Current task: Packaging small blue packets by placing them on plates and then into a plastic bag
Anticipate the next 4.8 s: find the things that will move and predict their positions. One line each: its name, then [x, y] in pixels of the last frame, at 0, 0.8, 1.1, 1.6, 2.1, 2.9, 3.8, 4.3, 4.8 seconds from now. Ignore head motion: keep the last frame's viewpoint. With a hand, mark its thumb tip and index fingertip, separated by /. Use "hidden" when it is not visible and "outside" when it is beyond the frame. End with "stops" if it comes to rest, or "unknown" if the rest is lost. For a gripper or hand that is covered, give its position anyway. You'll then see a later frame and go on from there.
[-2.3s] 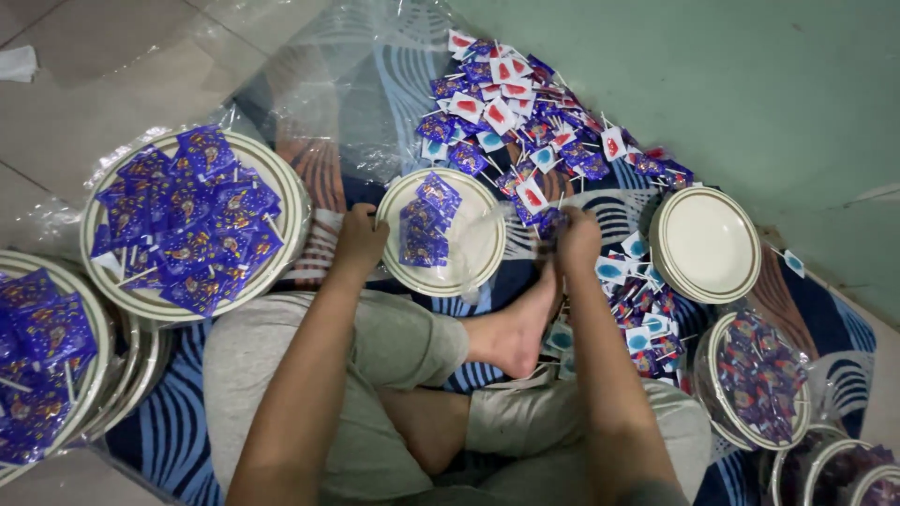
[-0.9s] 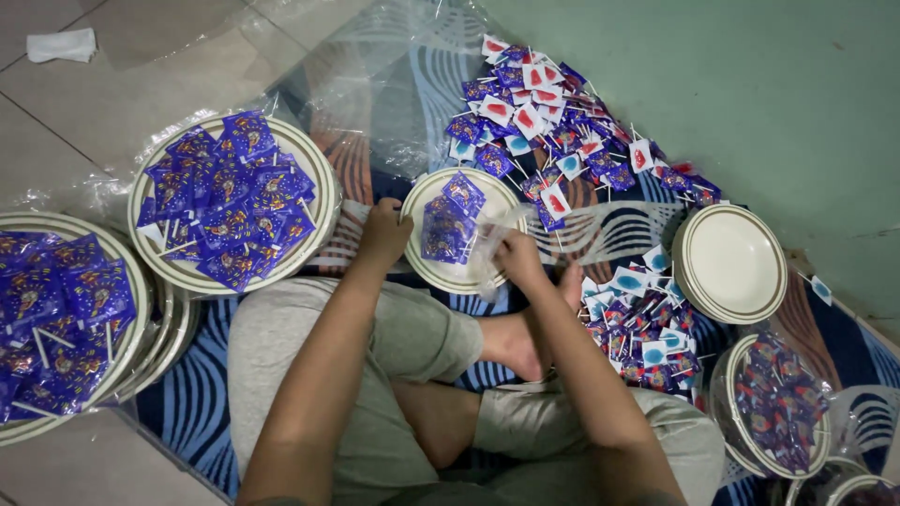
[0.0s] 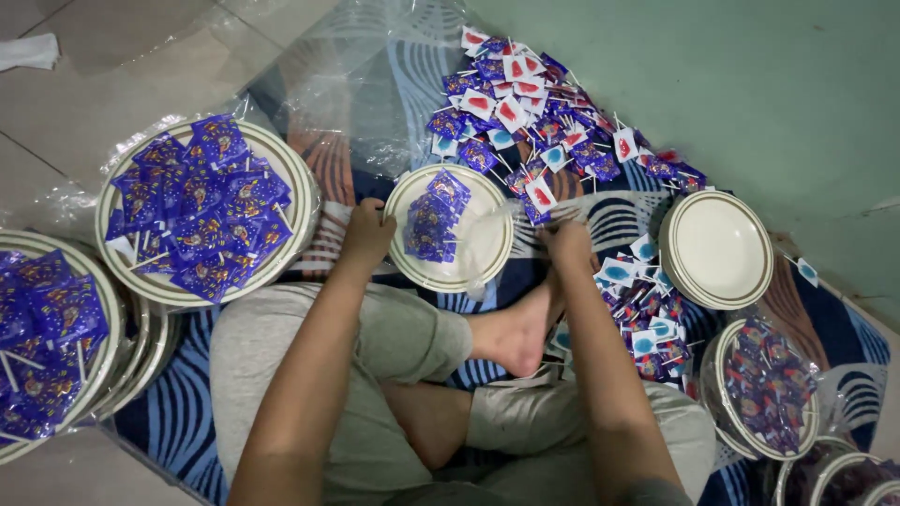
blue lollipop packet: [539, 214] [476, 230] hidden hidden hidden hidden hidden hidden hidden
blue and white packet with red lollipop: [540, 195] [540, 195] [540, 195] [537, 191] [556, 239] [446, 259] stops
right hand: [541, 231]/[556, 233] [501, 254]/[504, 251] [474, 228]/[477, 226] [530, 217]/[542, 192] [582, 240]/[572, 231] [501, 246]/[494, 243] [522, 191]/[533, 167] [586, 258]/[581, 238] [565, 200]/[554, 185]

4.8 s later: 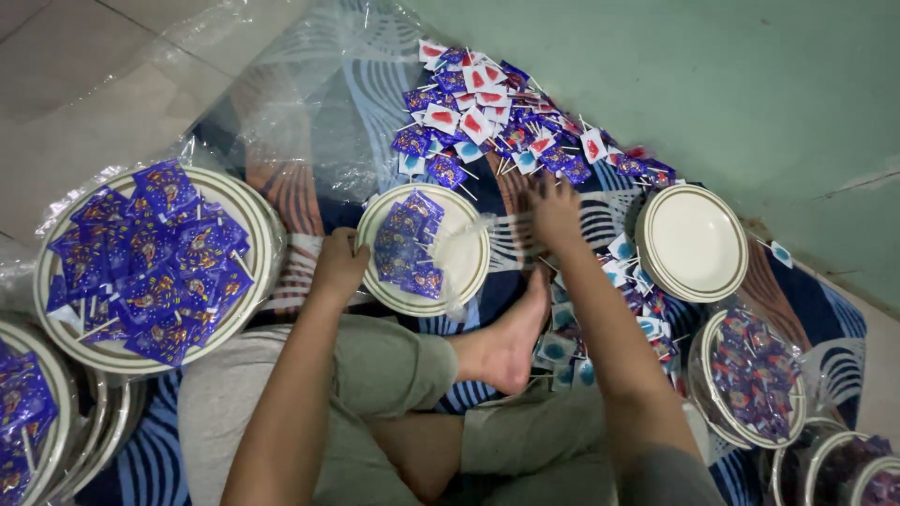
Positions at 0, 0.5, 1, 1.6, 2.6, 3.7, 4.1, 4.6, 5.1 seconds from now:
blue lollipop packet: hidden hidden hidden hidden [505, 199] [460, 265] [433, 270] stops
blue lollipop packet: [446, 170] [446, 170] [446, 170] [446, 170] [446, 170] [446, 170] [446, 170] [442, 170] [520, 179]
right hand: [537, 208]/[525, 193] [512, 188]/[509, 171] [560, 269]/[568, 258] [513, 174]/[503, 163] [505, 198]/[517, 169] [476, 258]/[478, 253] [485, 248]/[483, 245] [446, 174]/[450, 159] [521, 175]/[529, 180]

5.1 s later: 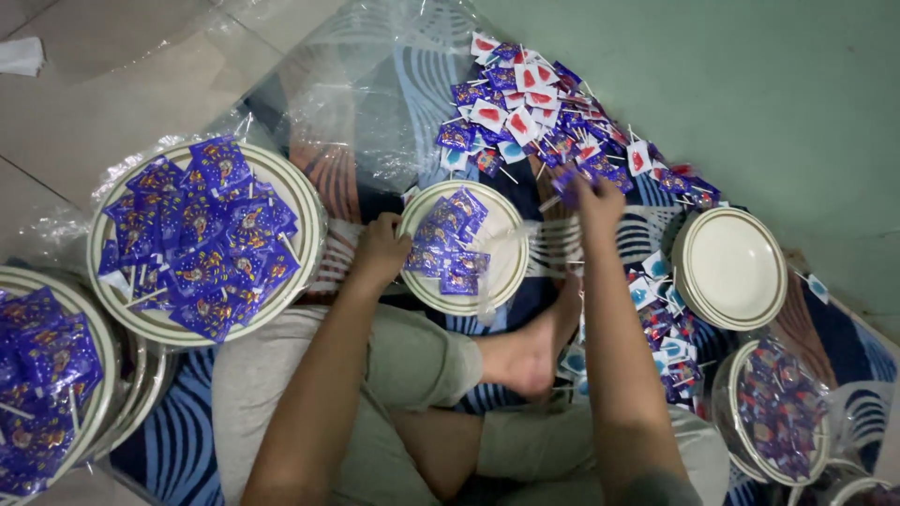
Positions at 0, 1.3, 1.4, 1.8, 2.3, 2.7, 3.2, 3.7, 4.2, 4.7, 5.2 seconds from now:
blue lollipop packet: [567, 184] [480, 250] hidden hidden hidden hidden hidden hidden hidden hidden hidden
blue lollipop packet: hidden [616, 179] [616, 179] [618, 180] [600, 238] [593, 266] [544, 265] [524, 259] [528, 253] [487, 242] [489, 237]
right hand: [567, 179]/[574, 185] [523, 242]/[521, 240] [560, 227]/[558, 226] [616, 200]/[625, 164] [603, 251]/[596, 230] [595, 265]/[607, 254] [560, 263]/[557, 261] [518, 255]/[535, 241] [538, 249]/[540, 252] [515, 246]/[516, 241] [582, 215]/[594, 193]

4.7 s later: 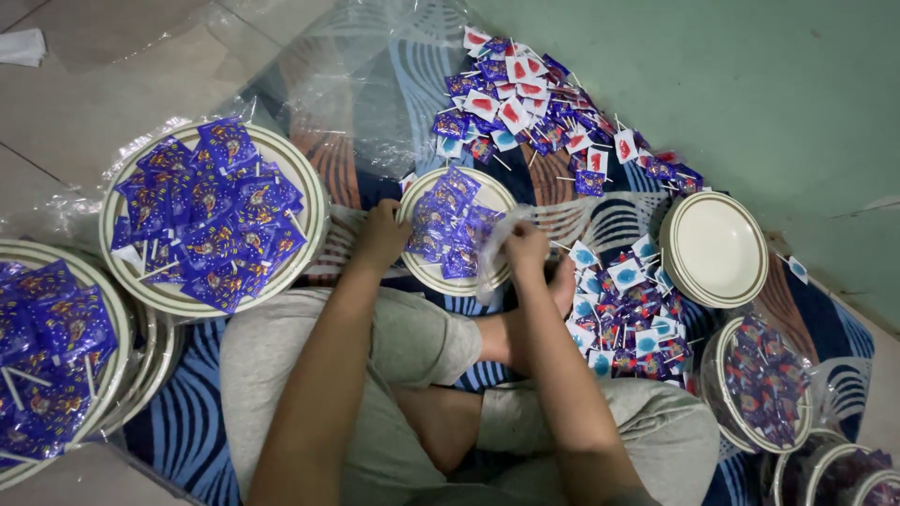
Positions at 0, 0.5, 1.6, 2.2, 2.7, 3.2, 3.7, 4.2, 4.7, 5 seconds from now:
blue lollipop packet: [589, 183] [587, 182] [485, 224] [486, 218] hidden hidden hidden hidden hidden hidden
blue and white packet with red lollipop: [596, 160] [596, 160] [596, 160] [596, 160] [579, 167] [580, 236] [527, 239] [496, 214] [490, 212] [487, 211]
right hand: [510, 230]/[511, 227] [573, 201]/[584, 180] [514, 224]/[521, 215] [579, 199]/[578, 189] [583, 167]/[594, 168] [581, 229]/[588, 230] [533, 243]/[543, 244] [518, 224]/[527, 219] [512, 227]/[517, 217] [513, 231]/[522, 216]

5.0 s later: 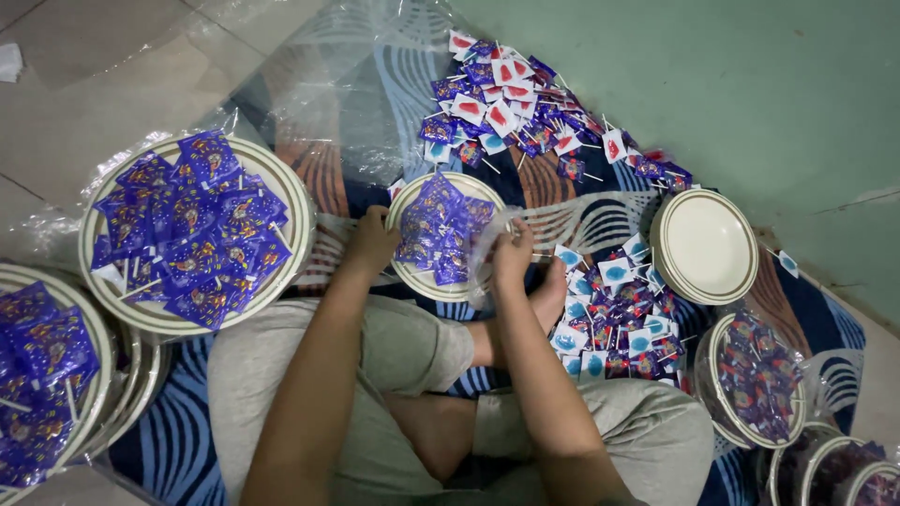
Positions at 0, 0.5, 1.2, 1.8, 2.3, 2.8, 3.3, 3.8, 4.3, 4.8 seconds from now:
blue lollipop packet: hidden hidden hidden hidden hidden [573, 204] [553, 251] [485, 218] stops
right hand: [505, 235]/[513, 219] [549, 198]/[552, 176] [573, 240]/[581, 241] [493, 109]/[475, 84] [516, 159]/[498, 137] [572, 215]/[565, 186] [559, 245]/[564, 237] [491, 242]/[495, 235] [515, 234]/[511, 229] [521, 235]/[523, 213]

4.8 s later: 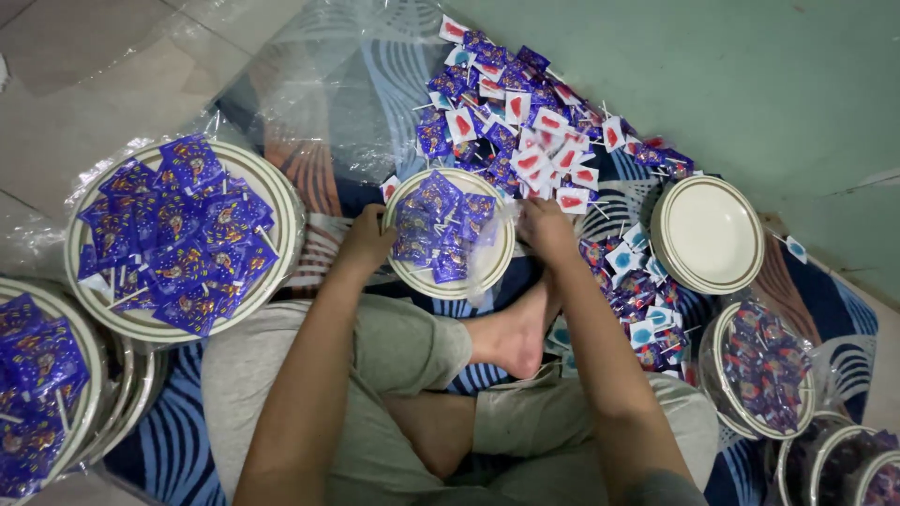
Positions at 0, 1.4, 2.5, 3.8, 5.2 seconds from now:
blue and white packet with red lollipop: [517, 211] [482, 217] hidden hidden hidden
right hand: [520, 227]/[520, 205] [484, 226]/[490, 219] [468, 251]/[470, 243] [535, 188]/[532, 184] [461, 251]/[452, 245]

